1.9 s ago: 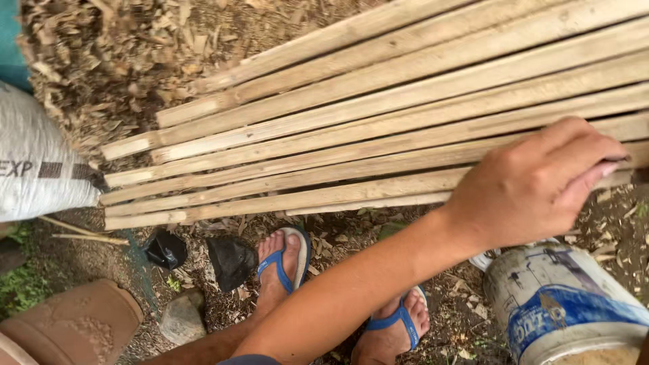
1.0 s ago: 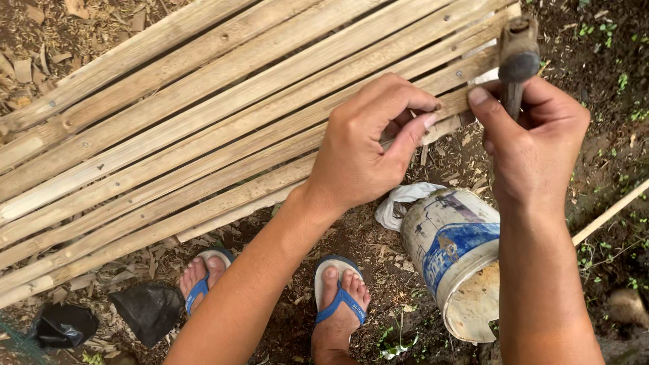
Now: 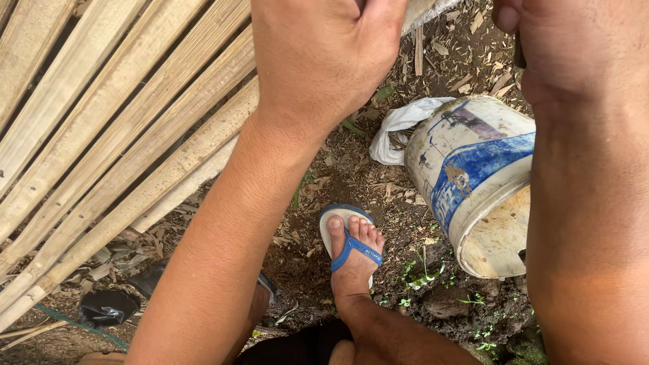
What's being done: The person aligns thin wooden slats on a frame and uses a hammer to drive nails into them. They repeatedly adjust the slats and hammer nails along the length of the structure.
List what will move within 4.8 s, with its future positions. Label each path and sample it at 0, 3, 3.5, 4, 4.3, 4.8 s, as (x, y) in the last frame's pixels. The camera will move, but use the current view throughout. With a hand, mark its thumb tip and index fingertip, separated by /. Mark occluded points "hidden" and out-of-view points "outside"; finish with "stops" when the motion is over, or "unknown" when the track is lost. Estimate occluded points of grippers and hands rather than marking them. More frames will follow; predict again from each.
hammer with dark metal head and wooden handle: (521, 51) hidden (583, 58) outside outside outside

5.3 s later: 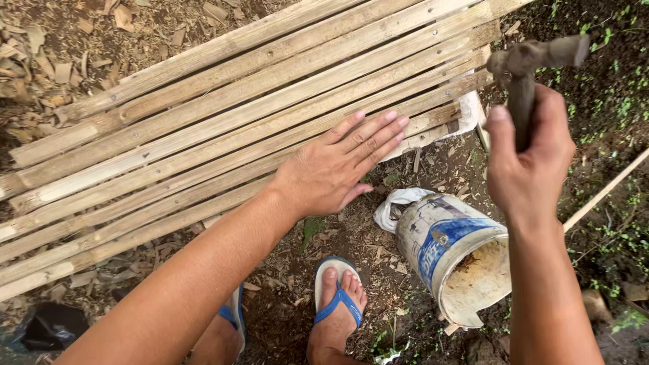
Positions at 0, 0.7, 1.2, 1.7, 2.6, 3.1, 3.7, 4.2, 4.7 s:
hammer with dark metal head and wooden handle: (521, 103) (498, 135) (512, 118) (574, 87) (510, 134) (563, 134) (551, 115) (559, 110) hidden
left hand: (377, 192)/(405, 133) (363, 169)/(406, 132) (360, 167)/(404, 132) (366, 167)/(405, 126) (356, 168)/(400, 131) stops
right hand: (505, 117)/(512, 107) (501, 143)/(505, 118) (514, 123)/(514, 89) (560, 120)/(543, 88) (515, 145)/(512, 120) (549, 151)/(528, 147) (538, 129)/(543, 86) (540, 131)/(539, 102) unknown

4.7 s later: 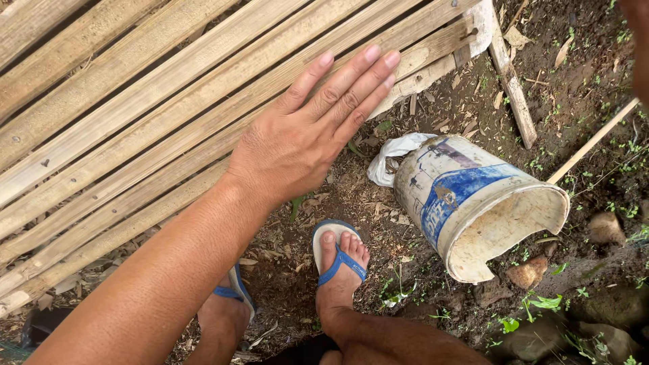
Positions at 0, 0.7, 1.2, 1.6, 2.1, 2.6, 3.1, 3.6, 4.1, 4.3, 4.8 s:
hammer with dark metal head and wooden handle: hidden hidden (609, 28) (547, 44) (648, 20) (539, 48) (578, 39) (553, 49) (533, 57) hidden hidden

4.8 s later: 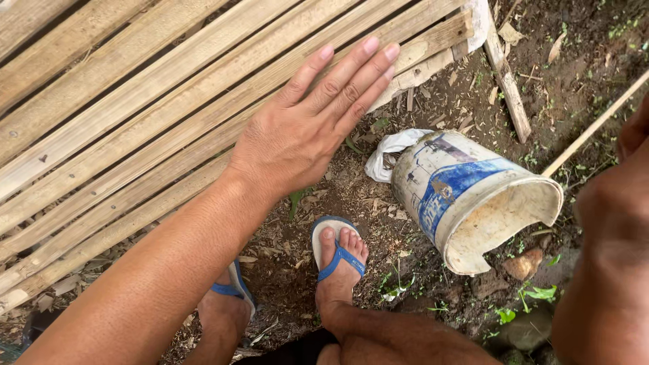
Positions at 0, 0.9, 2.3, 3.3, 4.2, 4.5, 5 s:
hammer with dark metal head and wooden handle: hidden (638, 79) (642, 113) (540, 110) (629, 86) (561, 199) (359, 227)
left hand: (338, 117)/(384, 66) (331, 114)/(383, 64) (328, 111)/(385, 61) (391, 92)/(427, 22) (389, 89)/(429, 26) (394, 85)/(427, 12) (308, 141)/(340, 86)
right hand: (587, 101)/(603, 55) (556, 104)/(567, 75) (560, 109)/(571, 59) (517, 123)/(515, 100) (590, 113)/(592, 79) (543, 208)/(542, 180) (355, 231)/(359, 209)

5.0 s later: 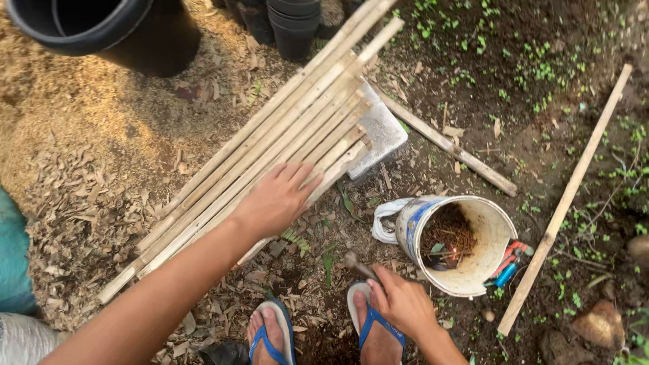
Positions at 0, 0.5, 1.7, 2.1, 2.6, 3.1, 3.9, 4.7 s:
hammer with dark metal head and wooden handle: (373, 277) (364, 256) hidden (367, 258) stops
wooden frame with thin bamboo slats: (272, 154) (272, 154) (266, 191) (266, 195) (267, 194) (263, 164) (276, 172) (276, 172)
left hand: (310, 205)/(320, 174) (245, 286)/(254, 279) (250, 260)/(256, 255) (250, 263)/(255, 254) (256, 255)/(264, 248) (237, 252)/(253, 248) (265, 316)/(279, 287) (267, 245)/(258, 199)
right hand: (372, 282)/(374, 265) (367, 259)/(359, 241) (302, 231)/(283, 217) (317, 216)/(314, 186) (363, 157)/(395, 130) (348, 158)/(384, 130) (473, 248)/(468, 239) (460, 246)/(449, 235)

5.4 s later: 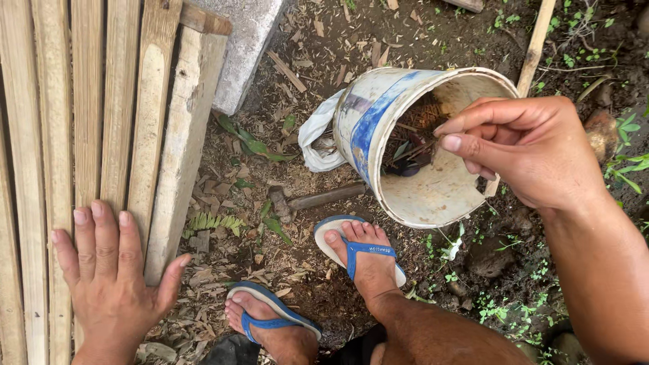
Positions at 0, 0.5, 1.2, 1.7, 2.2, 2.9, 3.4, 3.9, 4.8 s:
thin rusty nail: hidden hidden hidden hidden hidden (429, 149) (461, 140) hidden hidden
right hand: (450, 142)/(447, 130) (462, 144)/(456, 130) (452, 166)/(416, 123) (442, 150)/(435, 133) (433, 130)/(430, 126) (444, 152)/(444, 144) (481, 140)/(483, 139) (443, 136)/(430, 121) (426, 147)/(421, 126)

